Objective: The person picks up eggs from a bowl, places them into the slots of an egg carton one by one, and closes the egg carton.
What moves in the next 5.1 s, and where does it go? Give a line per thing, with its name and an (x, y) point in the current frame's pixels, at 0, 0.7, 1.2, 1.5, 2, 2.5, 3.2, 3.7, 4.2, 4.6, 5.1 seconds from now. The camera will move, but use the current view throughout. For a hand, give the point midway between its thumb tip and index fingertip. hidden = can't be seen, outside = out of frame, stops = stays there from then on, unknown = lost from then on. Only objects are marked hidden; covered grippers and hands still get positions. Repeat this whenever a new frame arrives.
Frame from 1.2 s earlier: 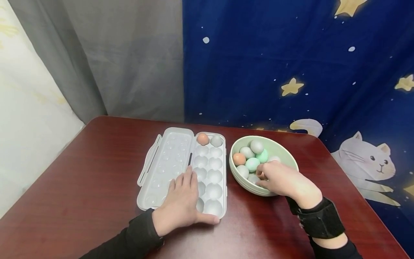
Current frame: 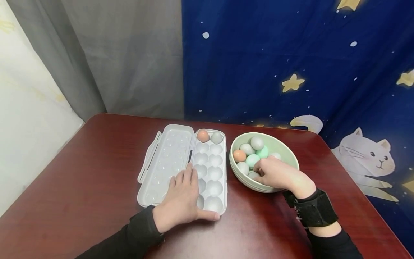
grey egg: (254, 175) (254, 175) (254, 175) (254, 175) (254, 175) (254, 175) (253, 173) (252, 171) (251, 170) (252, 170) (257, 162)
right hand: (260, 178) (258, 177) (261, 177) (261, 177) (257, 177) (264, 177) (257, 173) (258, 171) (255, 170) (256, 168) (260, 161)

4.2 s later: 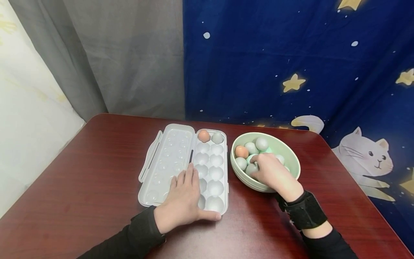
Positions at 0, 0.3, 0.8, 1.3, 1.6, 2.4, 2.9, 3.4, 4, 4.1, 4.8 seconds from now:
grey egg: (252, 170) (253, 170) (258, 162) (257, 158) (258, 156) (253, 152) (247, 153) (234, 146) (216, 135) (213, 135) (203, 138)
right hand: (255, 170) (257, 167) (260, 161) (260, 156) (260, 154) (257, 151) (250, 152) (234, 146) (217, 136) (216, 136) (209, 140)

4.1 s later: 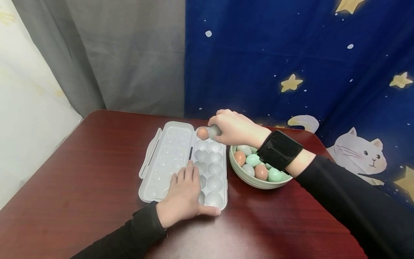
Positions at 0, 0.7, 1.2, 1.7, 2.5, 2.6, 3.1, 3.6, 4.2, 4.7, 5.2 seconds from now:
grey egg: (213, 132) (203, 135) (201, 139) (201, 142) stops
right hand: (216, 133) (209, 137) (206, 139) (206, 142) (203, 143) (203, 143) (203, 143) (203, 142) (216, 133) (228, 131) (240, 134)

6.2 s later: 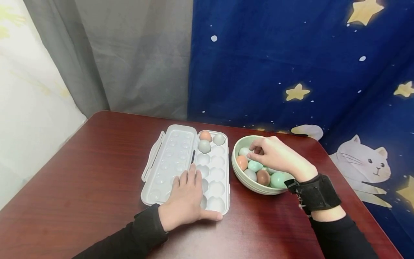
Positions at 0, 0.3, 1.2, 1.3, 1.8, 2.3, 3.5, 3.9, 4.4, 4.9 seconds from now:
right hand: (252, 154) (255, 160) (271, 171) (270, 171) (259, 175) (258, 177) (254, 175) stops

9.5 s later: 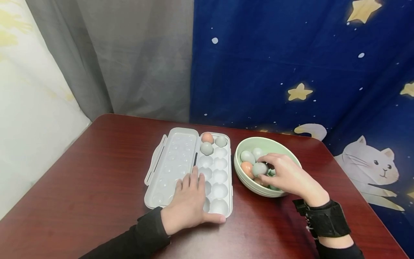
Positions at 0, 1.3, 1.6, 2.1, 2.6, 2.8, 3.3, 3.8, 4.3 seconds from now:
grey egg: (259, 170) (262, 167) (261, 166) (257, 156) (250, 144) (245, 141) (238, 137) (233, 137) (225, 140)
right hand: (261, 171) (265, 167) (262, 166) (259, 157) (251, 145) (247, 141) (242, 138) (236, 140) (228, 143)

